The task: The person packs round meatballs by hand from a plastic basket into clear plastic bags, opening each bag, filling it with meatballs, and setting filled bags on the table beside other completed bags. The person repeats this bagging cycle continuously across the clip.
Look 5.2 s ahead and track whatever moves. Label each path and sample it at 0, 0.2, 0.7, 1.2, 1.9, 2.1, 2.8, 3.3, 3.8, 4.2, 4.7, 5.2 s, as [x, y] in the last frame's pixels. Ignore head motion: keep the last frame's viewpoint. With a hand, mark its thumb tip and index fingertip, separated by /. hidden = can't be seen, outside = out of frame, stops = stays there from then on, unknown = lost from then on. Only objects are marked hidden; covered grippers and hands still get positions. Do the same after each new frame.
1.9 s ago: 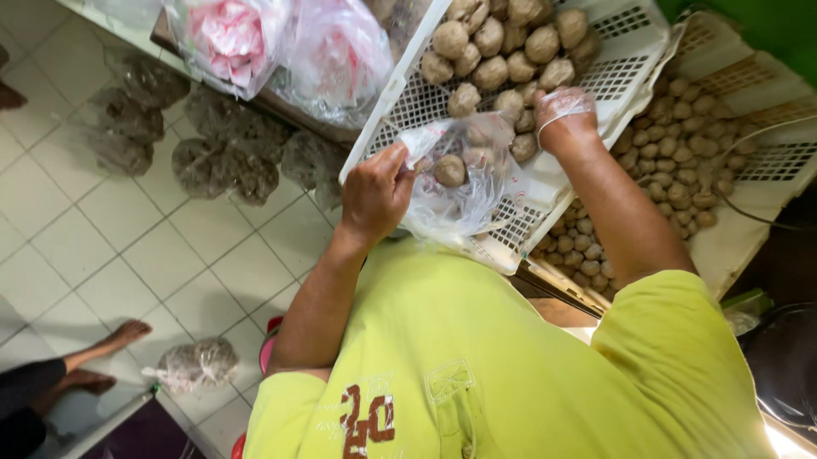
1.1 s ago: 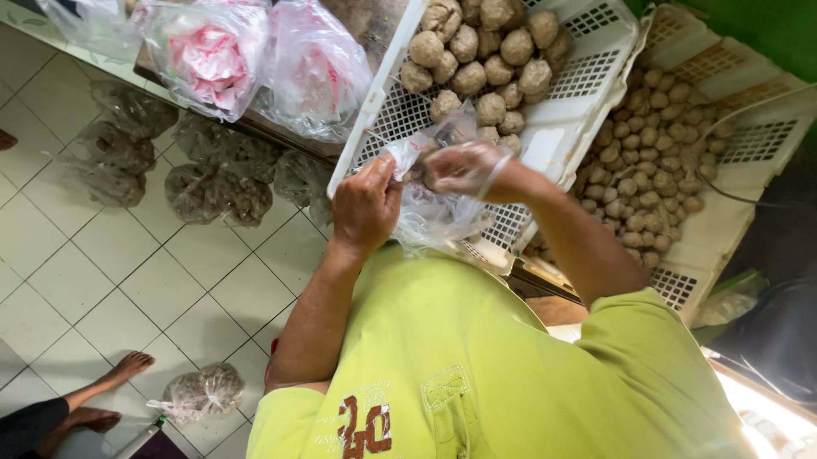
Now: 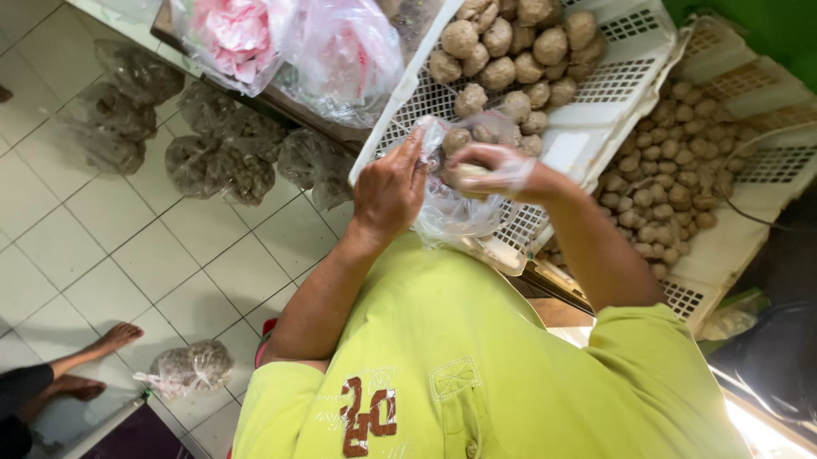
round brown meatball: [467, 176] [454, 162] [457, 172] [455, 172] [456, 172] [454, 172] hidden hidden hidden hidden hidden hidden
round brown meatball: [580, 28] [580, 28] [575, 18] [500, 164] hidden hidden hidden hidden hidden hidden hidden hidden
round brown meatball: [550, 46] [550, 46] [550, 46] [550, 46] [545, 46] [545, 47] [443, 190] [448, 190] [445, 191] hidden hidden hidden
round brown meatball: hidden hidden hidden hidden hidden hidden [532, 13] outside [506, 145] [438, 181] hidden hidden
round brown meatball: [458, 38] [458, 38] [458, 38] [458, 38] [458, 38] [458, 38] [458, 38] [458, 38] [458, 38] [458, 38] [454, 37] [503, 60]
right hand: [463, 183]/[449, 166] [450, 172]/[442, 149] [570, 59]/[559, 17] [500, 179]/[479, 151] [542, 61]/[536, 24] [549, 74]/[540, 50] [450, 194]/[433, 165] [522, 23]/outside [526, 153]/[491, 142] [446, 186]/[429, 154] [443, 55]/[451, 16] [491, 49]/[492, 41]

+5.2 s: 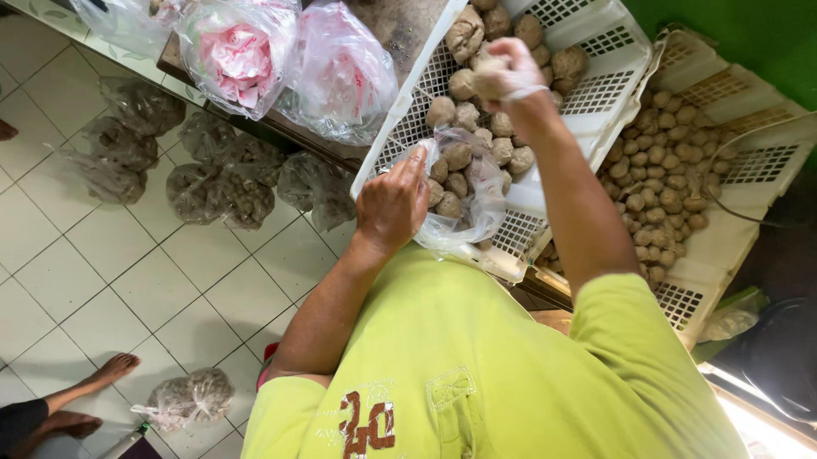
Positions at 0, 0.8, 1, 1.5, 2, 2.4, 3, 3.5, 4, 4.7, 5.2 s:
round brown meatball: [440, 112] [438, 132] [432, 126] [442, 186] [438, 183] [441, 182] hidden hidden hidden hidden hidden
round brown meatball: [463, 84] [463, 84] [463, 84] [463, 84] [462, 78] [502, 118] [485, 195] [477, 206] hidden hidden hidden
round brown meatball: hidden hidden hidden [465, 118] [465, 118] [465, 118] [461, 122] [503, 117] hidden hidden hidden
left hand: [426, 185]/[423, 143] [438, 215]/[435, 208] [431, 203]/[431, 191] [416, 176]/[418, 159] [417, 187]/[416, 168] [419, 182]/[420, 169] [425, 225]/[428, 209] [423, 185]/[422, 166] [420, 169]/[420, 156] [426, 197]/[409, 162] [399, 210]/[402, 152]
right hand: [479, 69]/[479, 63] [452, 134]/[437, 124] [436, 138]/[427, 128] [428, 217]/[416, 181] [449, 109]/[451, 88] [484, 141]/[468, 122] [479, 125]/[467, 103] [487, 131]/[478, 116] [495, 197]/[507, 158] [556, 153]/[552, 157] [480, 115]/[474, 106]

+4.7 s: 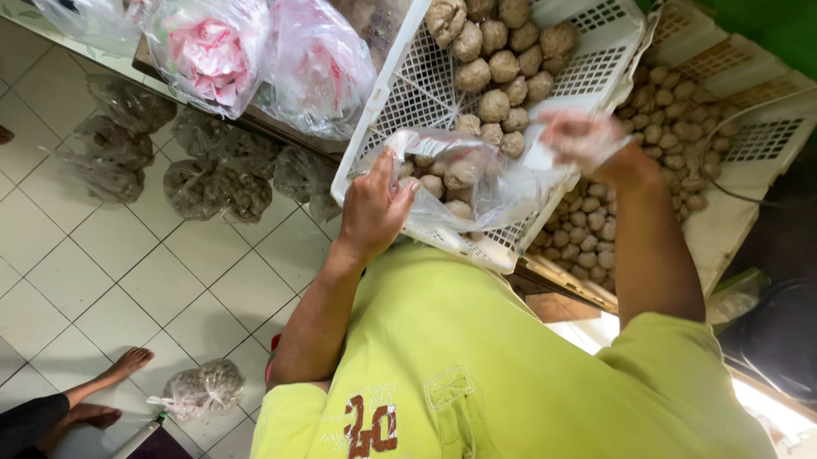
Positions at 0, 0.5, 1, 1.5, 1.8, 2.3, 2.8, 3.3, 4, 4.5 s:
clear plastic bag: [460, 182] [454, 182] [441, 179] [445, 180] [448, 182] [445, 185] [446, 182] [451, 183] [440, 186] [444, 181]
round brown meatball: [472, 75] [466, 83] [479, 185] [426, 169] [419, 168] [421, 170] [427, 169] [424, 168] hidden hidden
round brown meatball: hidden hidden [474, 91] [474, 91] [466, 89] [480, 165] [448, 147] hidden hidden hidden
round brown meatball: hidden hidden hidden hidden hidden [494, 72] [494, 72] [493, 68] [423, 159] [428, 168]
left hand: [412, 188]/[393, 153] [385, 203]/[385, 143] [390, 206]/[391, 141] [390, 211]/[399, 155] [390, 202]/[395, 147] [391, 207]/[392, 147] [388, 206]/[382, 141] [388, 205]/[388, 146] [388, 213]/[376, 143] [383, 211]/[373, 143]
right hand: [545, 137]/[542, 141] [468, 98]/[462, 89] [496, 198]/[451, 175] [504, 92]/[499, 88] [471, 99]/[463, 93] [490, 180]/[464, 153] [497, 84]/[502, 72] [480, 81]/[498, 51] [450, 178]/[442, 168] [489, 125]/[480, 101]

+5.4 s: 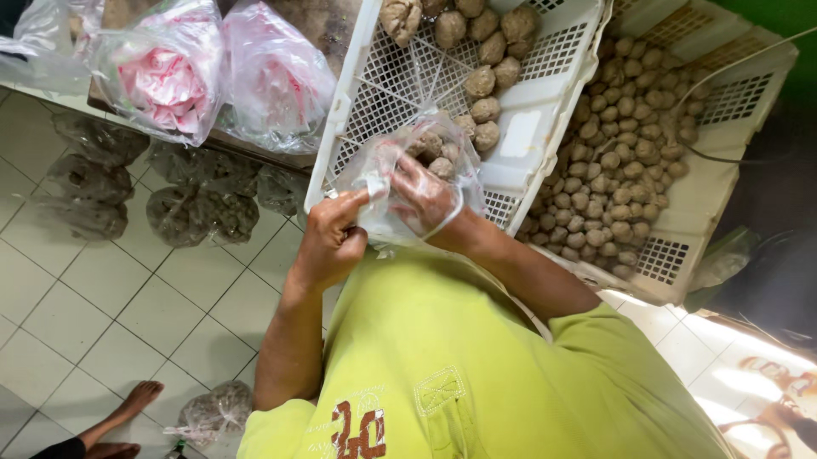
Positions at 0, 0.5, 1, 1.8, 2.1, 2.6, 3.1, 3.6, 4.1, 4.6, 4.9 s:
clear plastic bag: [415, 176] [405, 179] [406, 185] [352, 238] [323, 280] [277, 256] [367, 241] [385, 235] [403, 202] [411, 181] [398, 179]
left hand: [354, 229]/[377, 192] [319, 201]/[317, 189] [352, 174]/[356, 159] [397, 73]/[399, 32] [329, 100]/[338, 24] [427, 173]/[434, 158] [395, 188]/[406, 183] [436, 156]/[450, 153] [420, 239]/[430, 219] [375, 230]/[378, 212] [376, 219]/[377, 196]
right hand: [391, 206]/[383, 170] [447, 226]/[448, 187] [461, 176]/[464, 140] [535, 72]/[527, 29] [479, 110]/[483, 69] [436, 141]/[412, 118] [450, 169]/[423, 153] [461, 107]/[462, 81] [522, 89]/[528, 72] [529, 88]/[535, 76] [518, 97]/[525, 82]

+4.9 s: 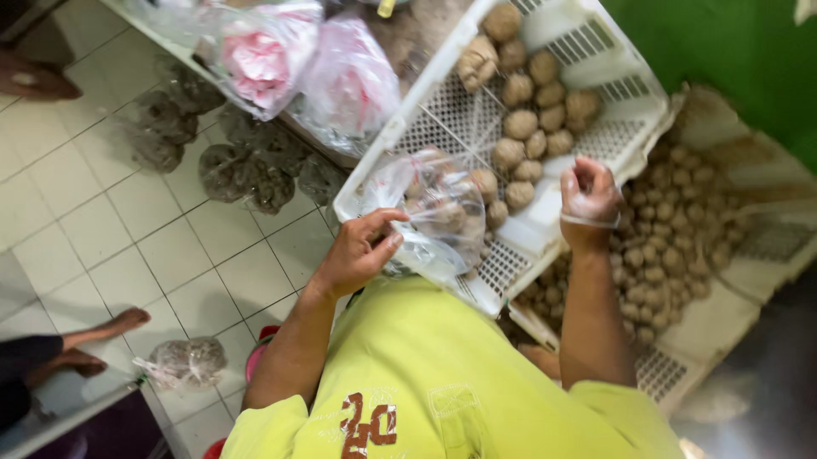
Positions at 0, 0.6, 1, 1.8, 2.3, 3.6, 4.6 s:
clear plastic bag: [428, 210] [347, 244] [347, 244] [425, 229] [440, 222] [430, 230] [425, 221]
left hand: [398, 239]/[406, 218] [431, 231]/[443, 185] [417, 210]/[428, 166] [364, 222]/[364, 214] [367, 245]/[362, 212] [370, 232]/[379, 204] [373, 227]/[378, 197]
right hand: [568, 172]/[579, 161] [510, 198]/[527, 171] [531, 223]/[549, 199] [483, 295]/[495, 273] [485, 296]/[480, 266] [510, 230]/[519, 203] [508, 222]/[516, 201]

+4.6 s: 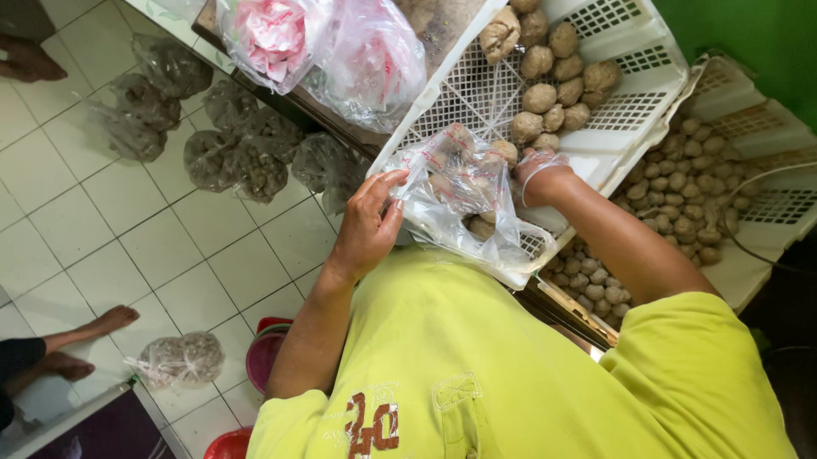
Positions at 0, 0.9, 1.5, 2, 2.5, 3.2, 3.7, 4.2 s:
clear plastic bag: [457, 194] [457, 188] [457, 189] [452, 173] stops
left hand: [400, 202]/[406, 170] [402, 192]/[409, 159] [416, 195]/[422, 162] [493, 218]/[502, 171] [499, 204]/[520, 184] [555, 222]/[555, 185] [489, 271]/[499, 221] [145, 388]/[165, 367]
right hand: [521, 198]/[528, 178] [530, 88]/[553, 31] [504, 102]/[522, 44] [538, 217]/[555, 175] [540, 222]/[553, 194] [519, 231]/[529, 219] [508, 221]/[521, 194] [540, 195]/[553, 177]

